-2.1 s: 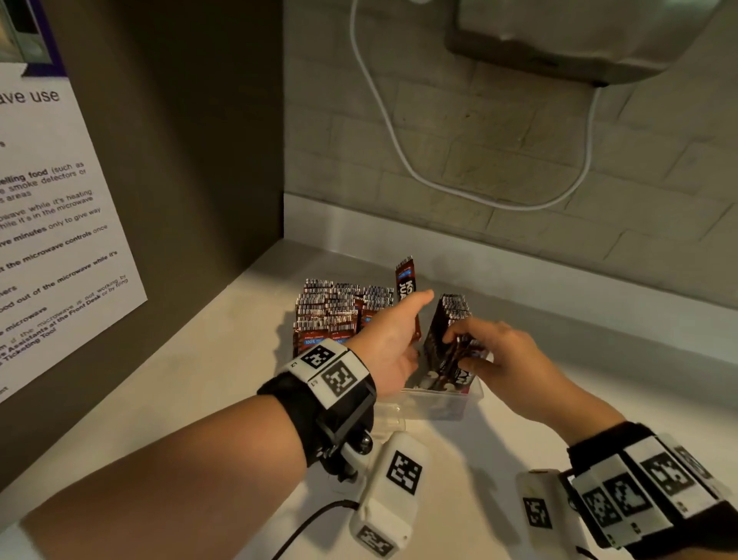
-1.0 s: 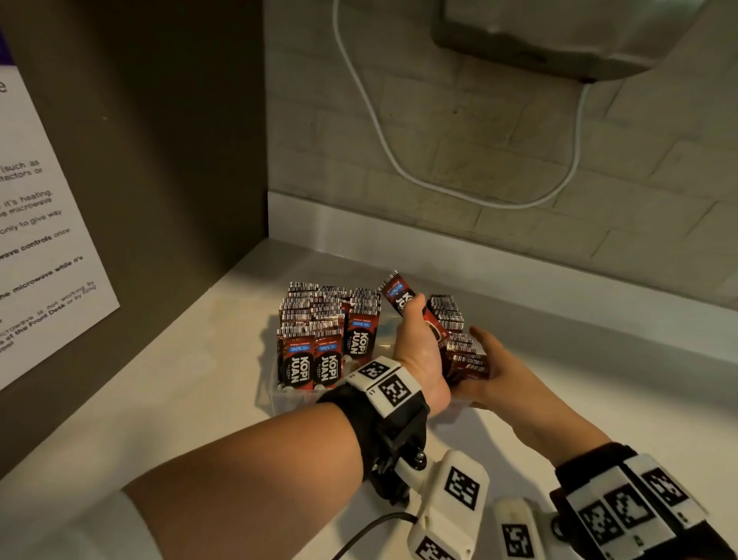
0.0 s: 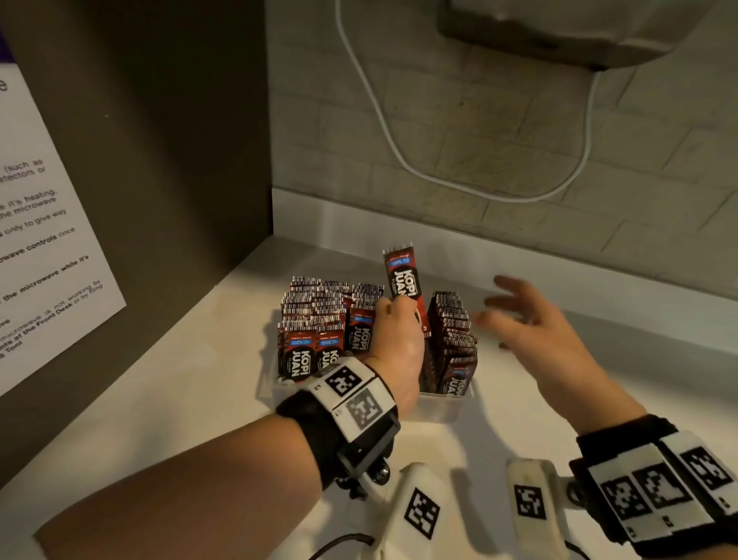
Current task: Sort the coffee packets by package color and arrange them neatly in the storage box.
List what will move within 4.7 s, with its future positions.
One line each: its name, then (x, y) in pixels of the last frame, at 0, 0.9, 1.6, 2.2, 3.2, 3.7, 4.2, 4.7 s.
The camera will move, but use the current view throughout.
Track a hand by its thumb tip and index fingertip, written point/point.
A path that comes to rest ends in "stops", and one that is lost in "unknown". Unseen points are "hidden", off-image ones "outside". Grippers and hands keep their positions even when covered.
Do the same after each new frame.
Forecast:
single red and black coffee packet: (405, 285) (363, 337) hidden hidden hidden hidden hidden hidden
bunch of red and black coffee packets: (364, 315) (345, 315) (369, 321) (367, 324) (375, 324) (378, 316) stops
left hand: (409, 297)/(425, 301) (332, 297)/(341, 269) (380, 285)/(384, 290) (360, 294)/(351, 291) (378, 302)/(378, 301) (378, 306)/(386, 270) (384, 303)/(380, 280) (382, 301)/(384, 284)
right hand: (463, 314)/(486, 275) (378, 332)/(367, 298) (354, 344)/(372, 312) (359, 349)/(366, 309) (366, 343)/(376, 314) (364, 342)/(373, 312) (364, 342)/(373, 312) (369, 341)/(379, 312)

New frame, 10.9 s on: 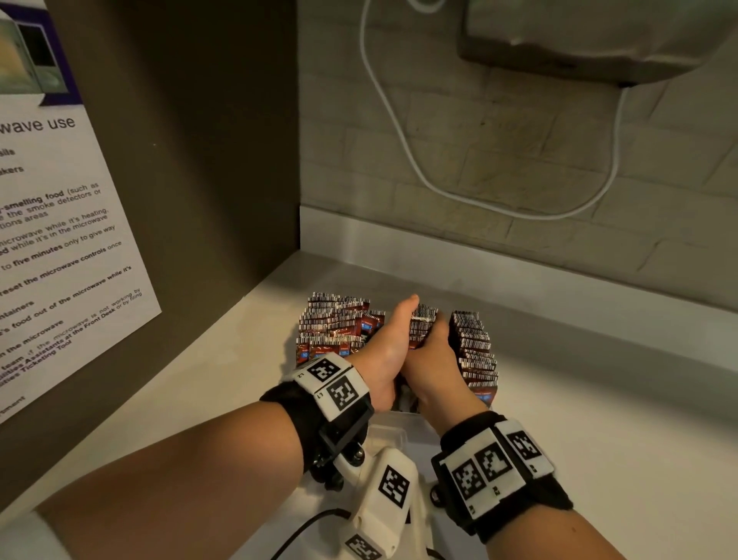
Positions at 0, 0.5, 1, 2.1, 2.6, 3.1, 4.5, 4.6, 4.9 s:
bunch of red and black coffee packets: hidden (419, 330) (414, 353) (415, 351) (408, 352) (412, 356) (424, 337) stops

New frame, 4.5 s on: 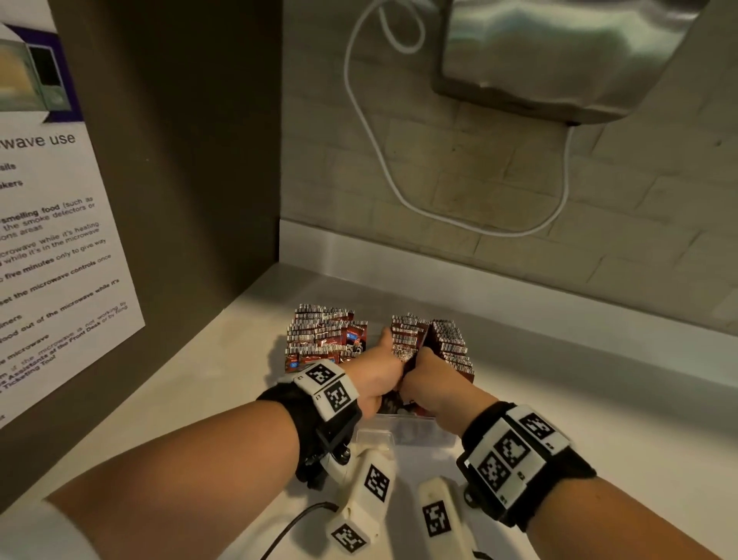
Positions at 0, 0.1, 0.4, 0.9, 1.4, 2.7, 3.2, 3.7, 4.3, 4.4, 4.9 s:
bunch of red and black coffee packets: (407, 343) (406, 338) (406, 337) (405, 337) (381, 350) stops
bundle of red and black coffee packets: (338, 334) (338, 334) (338, 334) (338, 334) (338, 334) (332, 355) (328, 357) (329, 356) (333, 360) (334, 359) (341, 354)
left hand: (392, 370)/(385, 320) (394, 365)/(388, 317) (394, 358)/(384, 310) (398, 363)/(384, 311) (358, 305)/(371, 269) (311, 366)/(324, 334) (296, 366)/(316, 346) (298, 370)/(315, 337) (323, 325)/(328, 316) (323, 327)/(329, 320) (327, 332)/(335, 331)
right hand: (398, 387)/(408, 365) (399, 388)/(410, 359) (402, 392)/(408, 355) (397, 388)/(417, 341) (400, 339)/(420, 295) (330, 369)/(346, 334) (324, 366)/(334, 337) (334, 361)/(344, 335) (335, 362)/(343, 334) (334, 363)/(344, 335) (330, 362)/(347, 322)

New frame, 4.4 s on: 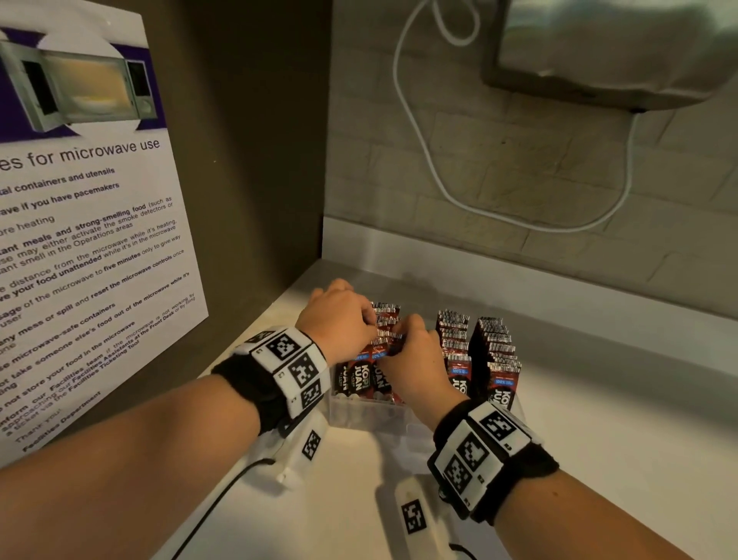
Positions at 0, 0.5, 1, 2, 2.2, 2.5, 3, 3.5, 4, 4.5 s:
bundle of red and black coffee packets: (382, 353) (388, 348) (385, 355) (398, 355) (398, 358) (421, 333) (376, 349) (313, 320) (302, 310) (349, 320)
left hand: (372, 321)/(377, 315) (375, 326)/(384, 325) (385, 330)/(389, 329) (351, 359)/(358, 313) (353, 360)/(358, 312) (370, 344)/(365, 292) (415, 336)/(428, 356) (299, 261)/(301, 257) (311, 266)/(331, 296) (341, 279)/(388, 308)
right hand: (381, 357)/(392, 330) (378, 356)/(395, 317) (374, 354)/(387, 331) (398, 342)/(404, 333) (401, 340)/(404, 338) (419, 306)/(420, 299) (378, 315)/(373, 305) (392, 373)/(386, 361) (407, 358)/(400, 357) (364, 309)/(357, 306)

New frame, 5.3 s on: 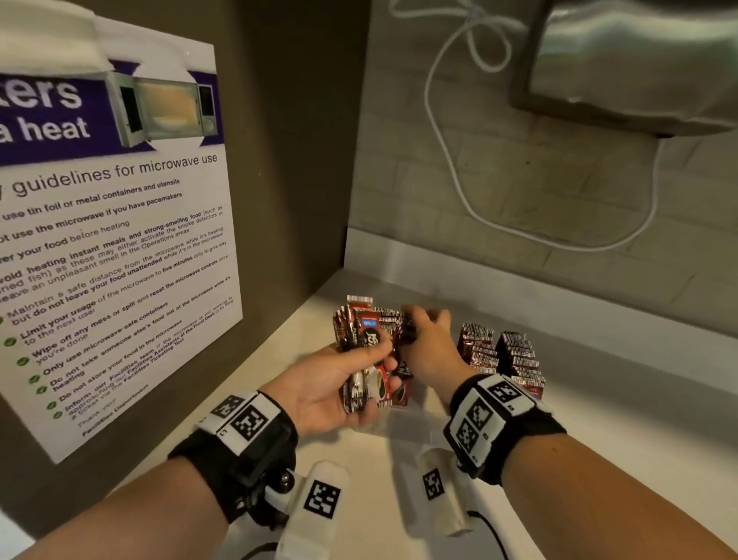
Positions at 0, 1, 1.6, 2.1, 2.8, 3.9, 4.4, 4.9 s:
bundle of red and black coffee packets: (362, 358) (338, 338) (376, 361) (410, 373) (447, 365) (462, 335) (453, 335) (444, 345)
left hand: (396, 345)/(401, 353) (372, 321)/(376, 324) (404, 371)/(419, 367) (436, 401)/(442, 365) (469, 403)/(455, 318) (453, 299)/(485, 313) (453, 385)/(451, 302) (442, 368)/(441, 310)
right hand: (404, 347)/(400, 307) (444, 314)/(457, 292) (387, 325)/(394, 283) (377, 349)/(387, 331) (416, 340)/(418, 322) (436, 301)/(448, 309) (454, 318)/(424, 308) (439, 358)/(430, 320)

